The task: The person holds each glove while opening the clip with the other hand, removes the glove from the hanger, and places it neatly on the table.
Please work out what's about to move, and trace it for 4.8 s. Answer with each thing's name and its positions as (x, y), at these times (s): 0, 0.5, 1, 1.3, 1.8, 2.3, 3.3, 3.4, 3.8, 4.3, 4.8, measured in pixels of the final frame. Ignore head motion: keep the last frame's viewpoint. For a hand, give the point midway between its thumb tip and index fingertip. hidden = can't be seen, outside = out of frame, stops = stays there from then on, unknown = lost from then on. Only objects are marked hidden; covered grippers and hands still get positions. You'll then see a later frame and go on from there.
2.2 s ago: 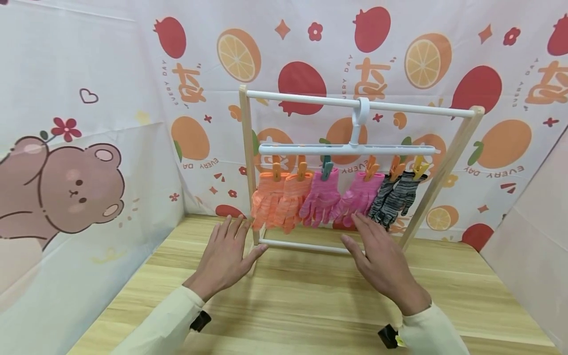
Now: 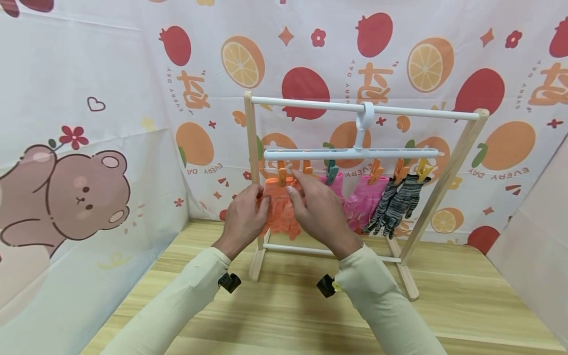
orange knit glove: (276, 202) (275, 204) (275, 208) (276, 209) (277, 214) (276, 216) (274, 215) (274, 215) (272, 219) (269, 222) (265, 227)
left hand: (252, 196) (252, 197) (251, 198) (253, 199) (257, 198) (258, 194) (256, 197) (255, 198) (252, 201) (249, 203) (243, 209)
right hand: (273, 180) (268, 173) (267, 168) (266, 167) stops

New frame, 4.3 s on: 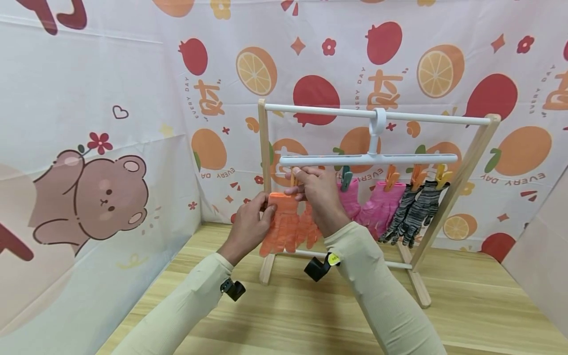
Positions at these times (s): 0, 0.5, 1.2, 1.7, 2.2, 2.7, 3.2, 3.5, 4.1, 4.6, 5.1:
orange knit glove: (281, 224) (278, 229) (272, 235) (266, 237) (264, 240) (259, 245) (256, 249) (253, 251) (250, 257) (247, 258) (246, 259)
left hand: (261, 206) (256, 212) (249, 218) (243, 220) (241, 223) (236, 226) (235, 227) (231, 230) (229, 235) stops

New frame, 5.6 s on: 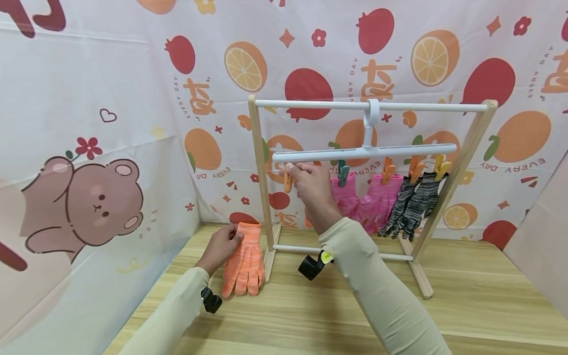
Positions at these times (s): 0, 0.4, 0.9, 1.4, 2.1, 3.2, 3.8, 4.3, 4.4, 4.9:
orange knit glove: (245, 259) (245, 261) (244, 263) (244, 265) (244, 267) (256, 292) stops
left hand: (227, 234) (228, 234) (227, 240) (227, 242) (226, 243) (224, 245) (242, 236) (276, 213) (280, 207) (288, 200)

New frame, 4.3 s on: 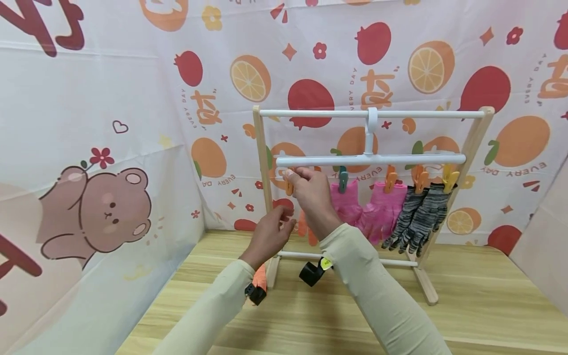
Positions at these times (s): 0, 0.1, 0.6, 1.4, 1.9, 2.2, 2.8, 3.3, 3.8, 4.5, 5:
orange knit glove: (304, 227) (304, 227) (308, 227) (307, 213) (309, 210) (309, 213) (308, 217) (309, 218) stops
left hand: (280, 218) (285, 213) (292, 205) (289, 200) (288, 199) (287, 199) (287, 200) stops
right hand: (271, 171) (271, 171) (272, 169) (289, 161) (305, 164) (301, 168) (298, 166) stops

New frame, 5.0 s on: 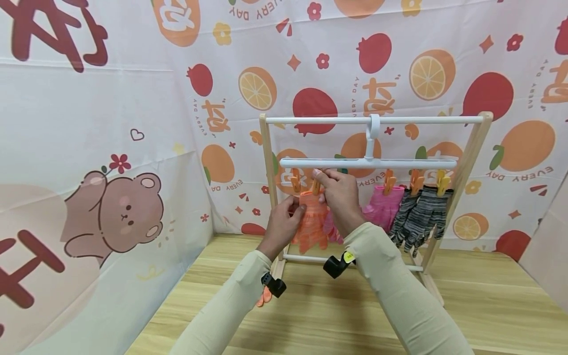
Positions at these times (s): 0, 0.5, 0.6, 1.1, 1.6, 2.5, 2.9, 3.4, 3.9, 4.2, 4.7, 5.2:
orange knit glove: (311, 222) (310, 224) (310, 224) (306, 225) (300, 225) (292, 227) (289, 227) (286, 228) (279, 229) (278, 229) (275, 231) (270, 230)
left hand: (291, 207) (289, 209) (288, 210) (283, 211) (277, 211) (268, 213) (265, 214) (262, 213) (255, 214) (253, 215) (251, 216) (246, 216)

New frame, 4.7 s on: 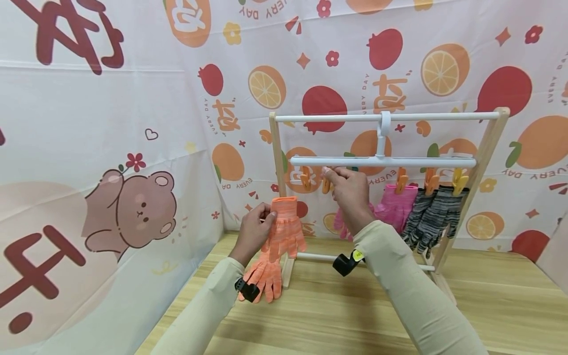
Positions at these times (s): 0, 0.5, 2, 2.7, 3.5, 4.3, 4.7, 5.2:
orange knit glove: (285, 229) (280, 228) (269, 233) (263, 235) (254, 236) (248, 238) (245, 239) (240, 243)
left hand: (261, 214) (256, 214) (246, 214) (240, 216) (230, 217) (224, 220) (222, 221) (217, 223)

